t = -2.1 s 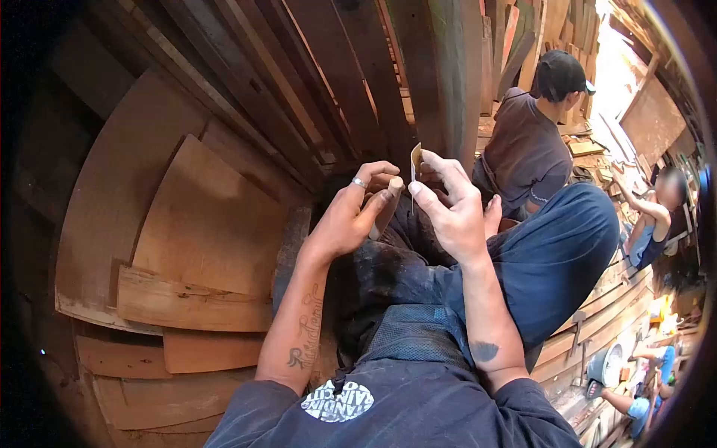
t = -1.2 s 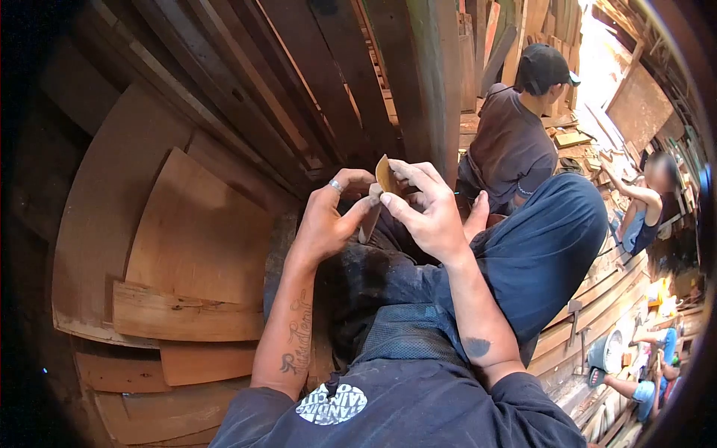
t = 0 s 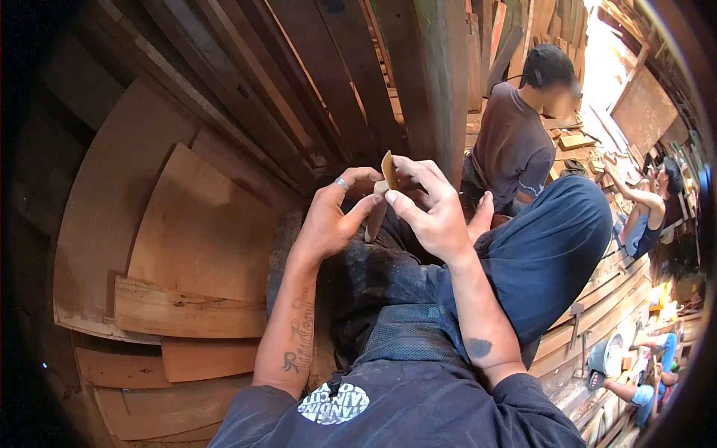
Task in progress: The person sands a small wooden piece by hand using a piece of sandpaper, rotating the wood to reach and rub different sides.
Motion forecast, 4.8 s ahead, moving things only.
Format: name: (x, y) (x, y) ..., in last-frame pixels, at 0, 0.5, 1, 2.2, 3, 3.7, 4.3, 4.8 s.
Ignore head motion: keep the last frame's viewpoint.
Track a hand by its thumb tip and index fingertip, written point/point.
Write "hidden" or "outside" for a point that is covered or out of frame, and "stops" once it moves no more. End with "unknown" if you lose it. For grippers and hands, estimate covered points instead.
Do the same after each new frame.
piece of sandpaper: (389, 172) (392, 177) (393, 174) (388, 192) (397, 184) (391, 187) (393, 186) (399, 180)
right hand: (388, 196)/(394, 160) (388, 199)/(396, 162) (389, 196)/(399, 159) (378, 211)/(390, 168) (384, 206)/(396, 164) (383, 205)/(395, 163) (381, 205)/(393, 165) (389, 196)/(403, 157)

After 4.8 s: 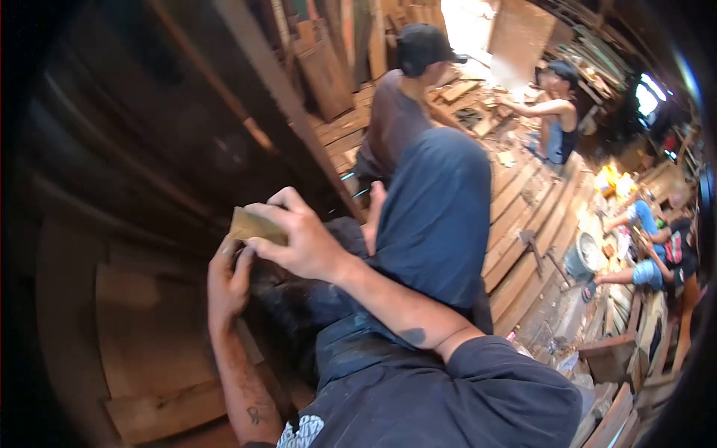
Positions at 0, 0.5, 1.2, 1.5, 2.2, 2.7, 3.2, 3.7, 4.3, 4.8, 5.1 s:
piece of sandpaper: (255, 227) (254, 225) (263, 211) (249, 213) (241, 220) (237, 223) (240, 222) (244, 222) (240, 227) (241, 229) (245, 234)
left hand: (249, 247)/(254, 233) (251, 249)/(252, 233) (245, 245)/(243, 230) (239, 243)/(238, 225) (243, 241)/(240, 224) (246, 245)/(243, 230) (244, 245)/(242, 230) (245, 246)/(241, 232) (249, 248)/(245, 230) (244, 248)/(240, 229) (243, 248)/(240, 228)
right hand: (253, 246)/(251, 205) (252, 241)/(251, 207) (257, 228)/(256, 200) (254, 233)/(249, 204) (252, 239)/(243, 207) (251, 243)/(240, 210) (253, 242)/(243, 210) (254, 243)/(245, 210) (251, 245)/(239, 213) (249, 248)/(244, 214) (245, 252)/(243, 217)

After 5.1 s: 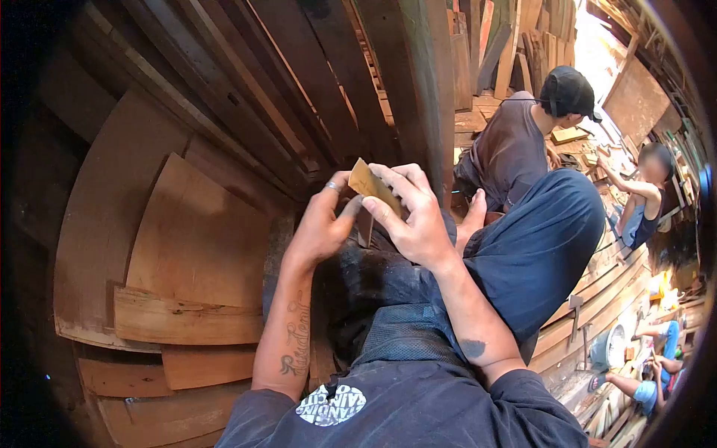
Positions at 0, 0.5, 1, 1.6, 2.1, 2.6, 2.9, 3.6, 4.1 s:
left hand: (360, 199)/(364, 178) (361, 198)/(367, 180) (366, 203)/(373, 184) (361, 195)/(368, 178) (371, 210)/(378, 200) (369, 210)/(378, 197) (367, 202)/(375, 189) stops
right hand: (368, 205)/(376, 169) (368, 205)/(377, 171) (370, 200)/(379, 167) (370, 205)/(378, 170) (374, 197)/(385, 163) (370, 198)/(379, 164) (370, 200)/(379, 167) (381, 198)/(384, 168) (383, 194)/(382, 163)

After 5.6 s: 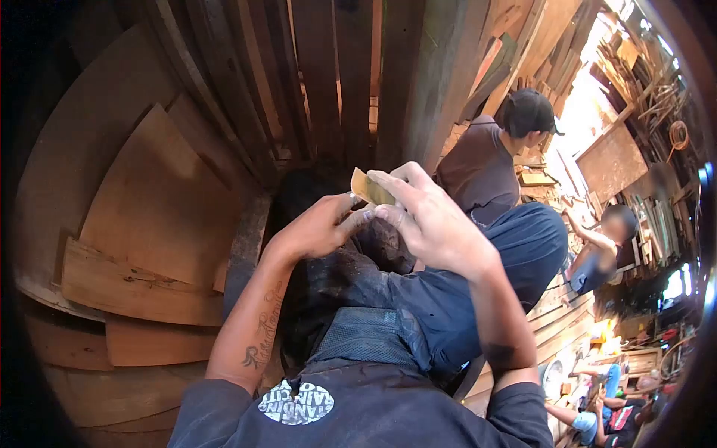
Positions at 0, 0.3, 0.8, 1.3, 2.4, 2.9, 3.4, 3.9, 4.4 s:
piece of sandpaper: (371, 188) (383, 175) (387, 187) (378, 196) (373, 187) (378, 181) stops
left hand: (369, 216)/(367, 215) (373, 206)/(373, 204) (370, 214)/(376, 204) (367, 212)/(369, 206) (365, 208)/(368, 203) (369, 205)/(372, 199) stops
right hand: (384, 213)/(379, 175) (391, 199)/(381, 161) (393, 207)/(385, 172) (382, 218)/(377, 180) (382, 210)/(375, 172) (385, 204)/(379, 166) stops

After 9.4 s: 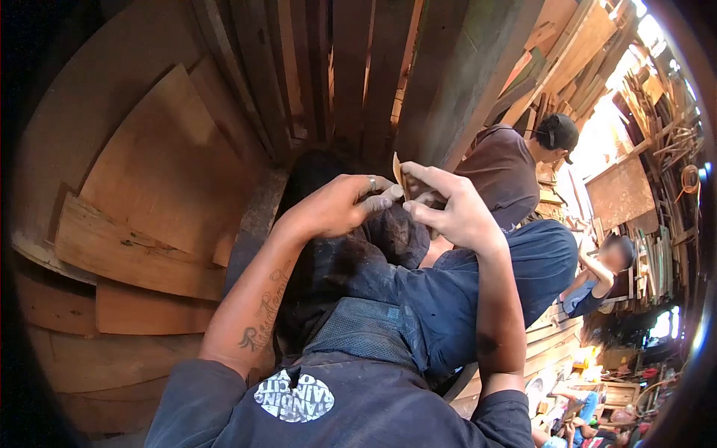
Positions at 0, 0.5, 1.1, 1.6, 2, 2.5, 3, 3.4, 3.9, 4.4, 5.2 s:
piece of sandpaper: (400, 177) (402, 176) (402, 179) (406, 179) (401, 180) (400, 175) (399, 175) (400, 175) (413, 167) (405, 166) (401, 164)
left hand: (389, 203)/(392, 197) (389, 198)/(391, 194) (391, 201)/(393, 192) (389, 200)/(394, 196) (390, 196)/(390, 198) (393, 200)/(394, 176) (390, 200)/(393, 175) (390, 198)/(392, 174) (389, 183)/(398, 164) (390, 192)/(394, 171) (392, 197)/(393, 172)
right hand: (410, 207)/(404, 167) (411, 203)/(404, 161) (412, 207)/(401, 164) (415, 205)/(402, 164) (415, 206)/(404, 165) (410, 205)/(405, 165) (406, 204)/(401, 163) (409, 202)/(405, 164) (416, 191)/(418, 151) (407, 194)/(410, 158) (406, 197)/(406, 156)

